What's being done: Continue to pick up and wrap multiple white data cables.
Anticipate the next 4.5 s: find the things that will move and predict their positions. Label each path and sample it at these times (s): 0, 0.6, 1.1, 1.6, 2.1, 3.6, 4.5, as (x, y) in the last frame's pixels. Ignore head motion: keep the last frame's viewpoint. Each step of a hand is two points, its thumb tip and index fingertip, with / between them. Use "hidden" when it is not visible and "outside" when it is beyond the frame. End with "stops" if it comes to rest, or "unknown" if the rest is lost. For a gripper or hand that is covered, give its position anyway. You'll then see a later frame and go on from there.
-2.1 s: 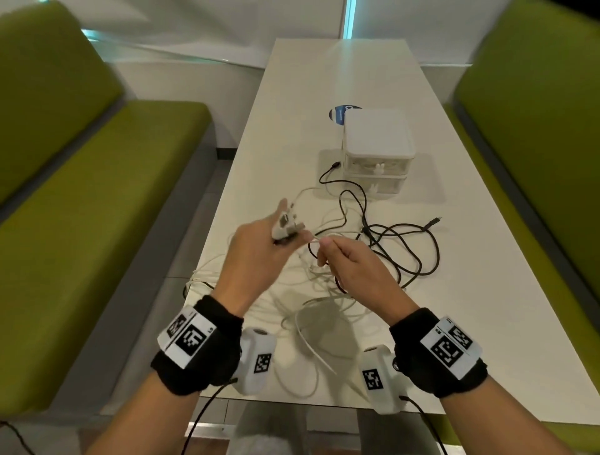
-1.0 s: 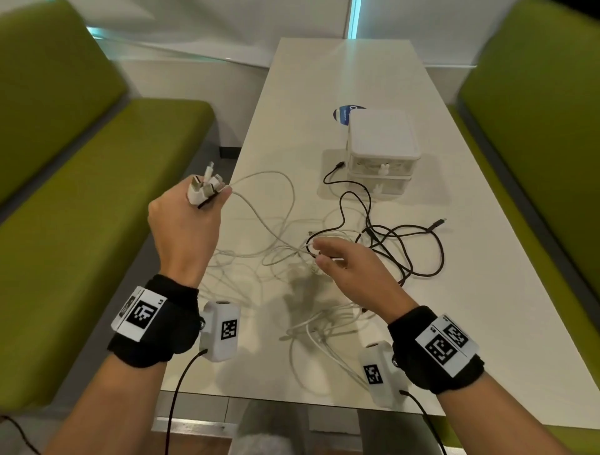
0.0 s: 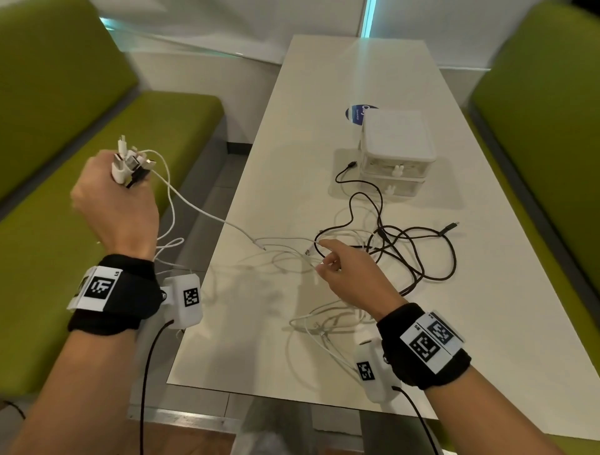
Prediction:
bundle of mostly white data cables: (129, 167) (129, 197) (168, 220) (250, 262) (287, 280) (322, 240) (229, 210)
white data cable: (331, 325) (331, 325) (331, 325) (331, 325) (302, 330) (341, 304) (316, 257)
left hand: (143, 162)/(135, 164) (135, 198)/(129, 199) (171, 219)/(180, 232) (254, 262)/(265, 275) (291, 282)/(300, 295) (358, 225)/(365, 253) (243, 179)/(280, 231)
right hand: (318, 263)/(318, 240) (296, 260)/(305, 245) (283, 260)/(287, 242) (298, 320)/(292, 324) (289, 343)/(295, 348) (344, 262)/(354, 235) (333, 265)/(354, 286)

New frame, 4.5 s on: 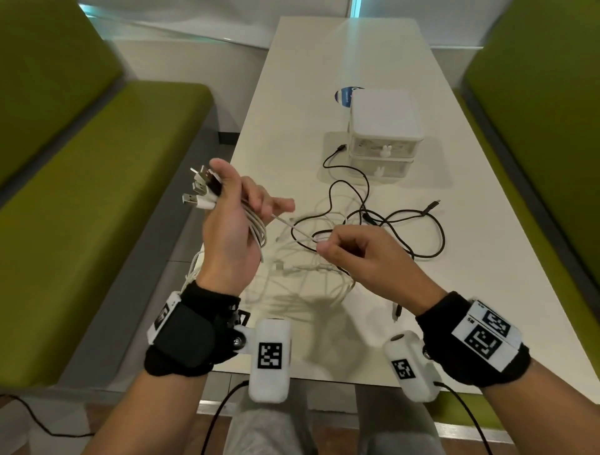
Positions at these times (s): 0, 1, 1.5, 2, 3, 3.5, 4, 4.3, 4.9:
bundle of mostly white data cables: (210, 190) (320, 222) (281, 202) (325, 245) (308, 227) (211, 184) (259, 204) (265, 204) (295, 208)
white data cable: (302, 236) (324, 253) (312, 254) (325, 269) (323, 254) (282, 214) (302, 182) (296, 183) (278, 165)
left hand: (223, 159)/(262, 210) (340, 223)/(315, 256) (293, 196)/(306, 192) (330, 237)/(354, 227) (304, 230)/(308, 232) (230, 173)/(239, 181) (258, 209)/(272, 194) (256, 206)/(274, 184) (292, 217)/(310, 202)
right hand: (318, 244)/(339, 264) (314, 263)/(358, 265) (322, 216)/(344, 250) (323, 238)/(314, 241) (322, 222)/(327, 244) (307, 238)/(337, 259) (343, 196)/(343, 218) (333, 196)/(330, 209) (314, 176)/(302, 180)

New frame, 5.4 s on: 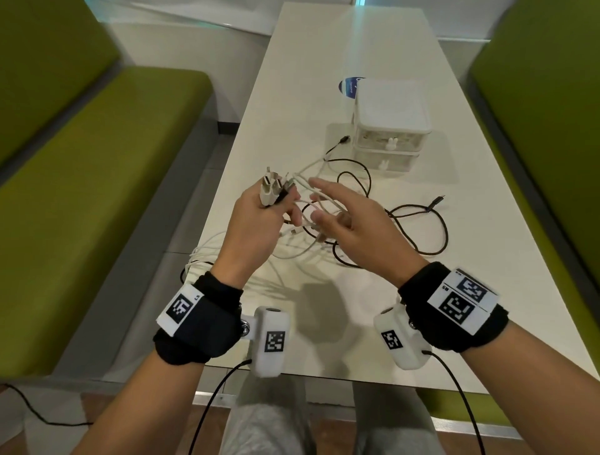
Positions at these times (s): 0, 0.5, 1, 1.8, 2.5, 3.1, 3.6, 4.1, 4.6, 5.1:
bundle of mostly white data cables: (274, 190) (260, 192) (264, 200) (257, 198) (172, 169) (307, 207) (184, 152) (223, 173) (171, 169) (69, 190)
white data cable: (307, 192) (301, 197) (305, 195) (293, 198) (268, 171) (316, 194) (273, 168) (279, 162) (254, 177) (147, 211)
left hand: (293, 186)/(296, 201) (280, 189)/(291, 198) (281, 194)/(292, 204) (270, 194)/(286, 196) (184, 151)/(205, 153) (292, 206)/(310, 212) (201, 136)/(216, 145) (237, 168)/(253, 186) (183, 160)/(204, 164) (80, 188)/(98, 185)
right hand: (313, 211)/(307, 182) (315, 228)/(317, 233) (323, 227)/(329, 237) (326, 224)/(323, 231) (374, 185)/(353, 179) (333, 191)/(330, 193) (344, 196)/(356, 217) (360, 175)/(360, 200) (272, 201)/(284, 219) (250, 225)/(252, 236)

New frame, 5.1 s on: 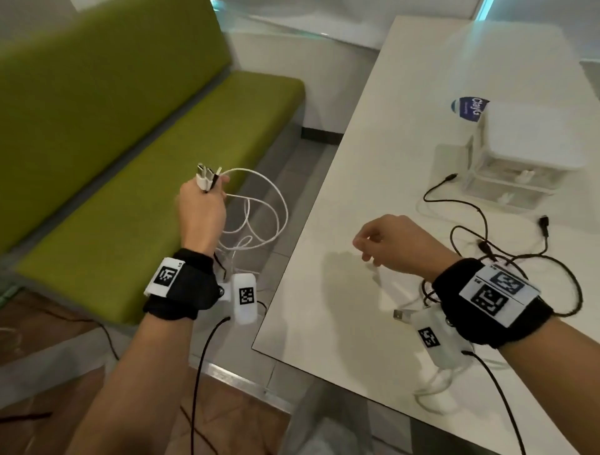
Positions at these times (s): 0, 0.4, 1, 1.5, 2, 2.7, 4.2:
bundle of mostly white data cables: (208, 179) (228, 196) (272, 187) (366, 212) (436, 232) (447, 215) (369, 191)
white data cable: (262, 208) (261, 231) (282, 248) hidden hidden hidden hidden
white data cable: (433, 361) (433, 361) (433, 361) (441, 351) (442, 312) (467, 316) (435, 196)
left hand: (216, 179)/(231, 178) (232, 198)/(240, 206) (286, 180)/(297, 213) (391, 201)/(397, 245) (465, 229)/(463, 257) (460, 214)/(466, 234) (388, 186)/(397, 189)
right hand: (355, 239)/(354, 249) (375, 253)/(375, 265) (391, 271)/(392, 281) (403, 307)/(410, 303) (461, 230)/(456, 239) (440, 258)/(427, 220) (472, 233)/(475, 284)

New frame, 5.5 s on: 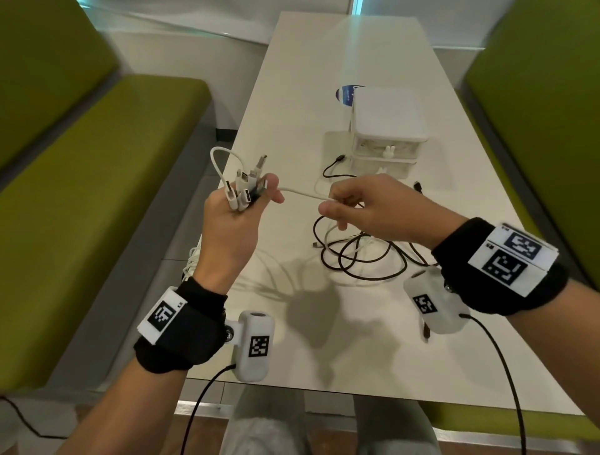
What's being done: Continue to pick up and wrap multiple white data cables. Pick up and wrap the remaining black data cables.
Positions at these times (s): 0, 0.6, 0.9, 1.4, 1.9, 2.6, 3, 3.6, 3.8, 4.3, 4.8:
bundle of mostly white data cables: (244, 190) (211, 185) (276, 201) (310, 223) (228, 188) (165, 196) (124, 207) (188, 183) (223, 185) (231, 196) (239, 195)
white data cable: (298, 193) (285, 203) (320, 237) (327, 268) (294, 207) (219, 214) (153, 262) hidden hidden hidden hidden
tangled black data cables: (364, 246) (364, 246) (364, 246) (364, 246) (364, 246) (364, 246) (364, 246) (364, 246) (318, 226) (280, 213) (307, 228)
left hand: (272, 174)/(281, 200) (227, 182)/(234, 179) (288, 183)/(299, 185) (315, 222)/(318, 228) (251, 190)/(262, 188) (160, 206)/(174, 208) (116, 224)/(140, 224) (203, 177)/(224, 186) (239, 176)/(257, 193) (250, 179)/(282, 198) (274, 188)/(279, 206)
right hand: (319, 204)/(340, 221) (331, 195)/(355, 226) (333, 196)/(343, 227) (319, 237)/(325, 256) (337, 225)/(353, 250) (291, 230)/(289, 225) (299, 233)/(295, 238) (330, 175)/(331, 180) (335, 190)/(339, 188) (289, 216)/(272, 211) (301, 253)/(311, 256)

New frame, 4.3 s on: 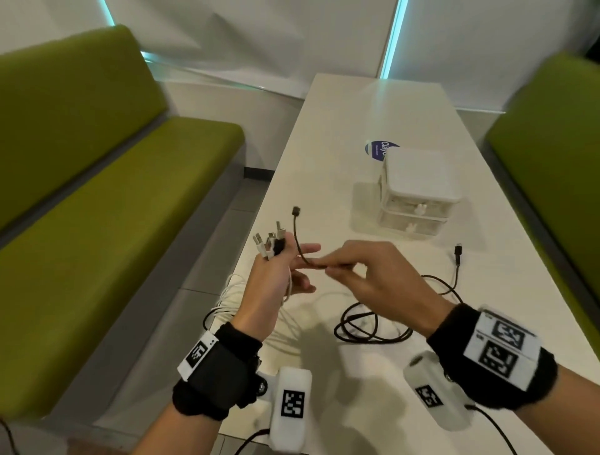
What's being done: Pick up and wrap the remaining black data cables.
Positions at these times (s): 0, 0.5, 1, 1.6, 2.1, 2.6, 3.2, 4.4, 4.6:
bundle of mostly white data cables: (272, 245) (285, 249) (338, 285) (328, 274) (266, 248) (221, 242) (261, 246) (333, 236) (322, 228)
tangled black data cables: (375, 310) (371, 313) (377, 331) (376, 336) (382, 328) (379, 307) (381, 281) (376, 289) (382, 307)
left hand: (292, 231)/(319, 251) (318, 245)/(321, 262) (341, 287)/(331, 303) (339, 276)/(333, 294) (292, 242)/(295, 267) (258, 227)/(255, 249) (278, 238)/(291, 249) (342, 237)/(332, 258) (342, 224)/(347, 228)
right hand: (327, 271)/(311, 264) (336, 309)/(345, 312) (349, 286)/(348, 293) (349, 287)/(352, 299) (352, 281)/(376, 305) (346, 272)/(381, 288) (395, 200)/(387, 235) (377, 205)/(352, 216) (363, 238)/(376, 260)

